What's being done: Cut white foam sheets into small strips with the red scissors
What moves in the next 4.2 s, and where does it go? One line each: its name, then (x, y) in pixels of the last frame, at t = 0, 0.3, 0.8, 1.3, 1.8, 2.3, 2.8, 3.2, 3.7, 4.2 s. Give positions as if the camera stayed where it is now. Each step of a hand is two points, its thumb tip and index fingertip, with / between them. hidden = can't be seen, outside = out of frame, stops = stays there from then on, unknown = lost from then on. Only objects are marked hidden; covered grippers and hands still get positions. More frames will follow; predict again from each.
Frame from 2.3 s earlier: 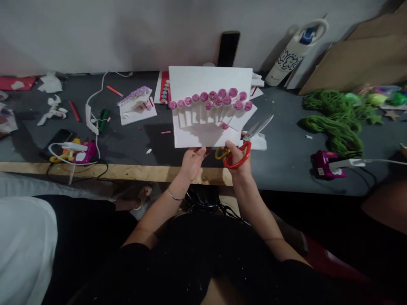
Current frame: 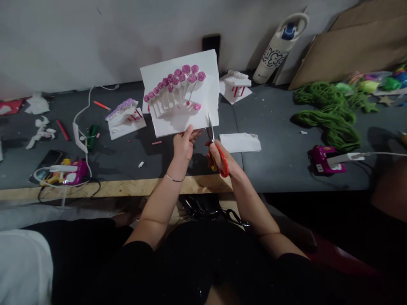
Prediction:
white foam model with pink roses: (180, 94) (180, 96) (180, 98) (181, 99) (181, 99) (182, 98) (183, 101) stops
left hand: (193, 125)/(191, 127) (193, 127)/(191, 128) (193, 128)/(192, 130) (194, 130)/(192, 132) (195, 130)/(193, 132) (196, 131)/(192, 134) stops
right hand: (209, 143)/(206, 149) (208, 144)/(206, 150) (207, 144)/(208, 152) (206, 144)/(207, 153) (206, 145)/(207, 154) (206, 142)/(206, 150) (206, 143)/(206, 153) (206, 140)/(205, 153) (205, 139)/(204, 153) (208, 137)/(197, 149)

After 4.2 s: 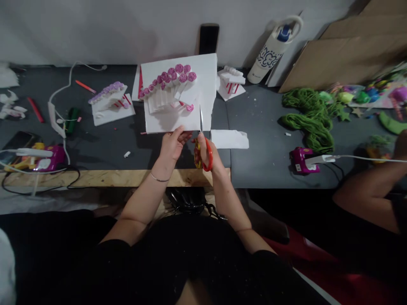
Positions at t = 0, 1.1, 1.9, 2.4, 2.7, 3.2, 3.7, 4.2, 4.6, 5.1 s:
red and yellow scissors: (202, 138) hidden (202, 135) (199, 132) (203, 130) (202, 126) (203, 129) stops
white foam model with pink roses: (175, 94) (159, 86) (173, 96) (169, 91) (174, 93) (176, 94) (178, 98) (178, 98) (178, 101) (178, 103)
left hand: (184, 126)/(181, 129) (174, 122)/(167, 122) (183, 130)/(179, 132) (181, 126)/(178, 130) (180, 125)/(178, 126) (184, 130)/(182, 131) (184, 133)/(182, 132) (183, 133)/(183, 131) (183, 134)/(183, 133) (182, 134)/(180, 133)

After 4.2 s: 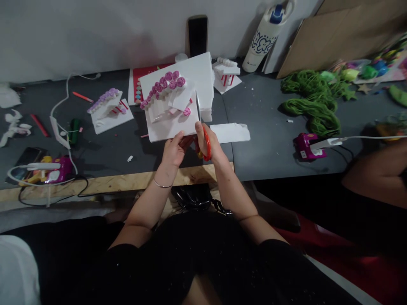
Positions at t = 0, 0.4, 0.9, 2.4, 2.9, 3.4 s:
red and yellow scissors: (201, 126) (201, 127) (200, 129) (197, 150) stops
white foam model with pink roses: (173, 97) (174, 101) (174, 102) hidden hidden (158, 100)
right hand: (193, 119)/(196, 137) (193, 119)/(197, 138) (191, 120)/(196, 140) (192, 140)/(188, 154) (188, 137)/(188, 157) (192, 136)/(185, 157)

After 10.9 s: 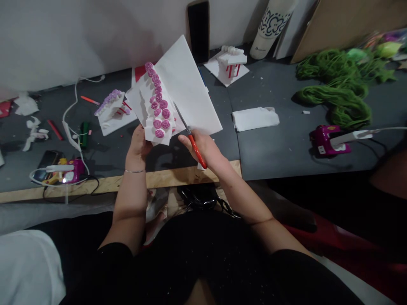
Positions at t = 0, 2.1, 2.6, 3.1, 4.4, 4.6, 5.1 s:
red and yellow scissors: (190, 136) (200, 136) (198, 136) (199, 134) (199, 134) (198, 135) (199, 132)
white foam model with pink roses: (160, 103) (168, 112) (174, 116) (174, 117) (167, 116) (167, 116) (171, 122)
left hand: (155, 122)/(155, 112) (164, 131)/(162, 124) (165, 136)/(163, 130) (166, 137)/(164, 133) (160, 130)/(161, 131) (161, 130)/(162, 131) (167, 138)/(163, 138)
right hand: (177, 136)/(186, 143) (190, 122)/(194, 143) (186, 128)/(195, 147) (192, 142)/(198, 145) (188, 142)/(200, 151) (188, 131)/(200, 149) (187, 131)/(199, 146)

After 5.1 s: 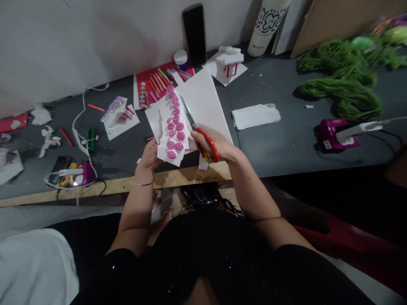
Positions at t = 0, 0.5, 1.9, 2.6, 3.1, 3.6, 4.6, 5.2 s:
red and yellow scissors: (197, 132) (195, 132) (204, 125) (211, 125) (215, 125) (216, 124) (219, 121) (227, 122)
white foam model with pink roses: (171, 124) (170, 124) (176, 129) (169, 128) (142, 129) (136, 129) (137, 130) (144, 129)
square white foam sheet: hidden hidden (200, 122) (193, 127) (189, 129) (188, 128) (184, 127) (196, 128)
left hand: (168, 140)/(164, 140) (167, 139)/(165, 139) (171, 148)/(169, 138) (163, 139)/(160, 138) (137, 138)/(135, 138) (153, 141)/(145, 135) (169, 161)/(176, 151) (137, 136)/(132, 141)
right hand: (186, 132)/(199, 146) (180, 128)/(192, 142) (189, 124)/(194, 124) unknown

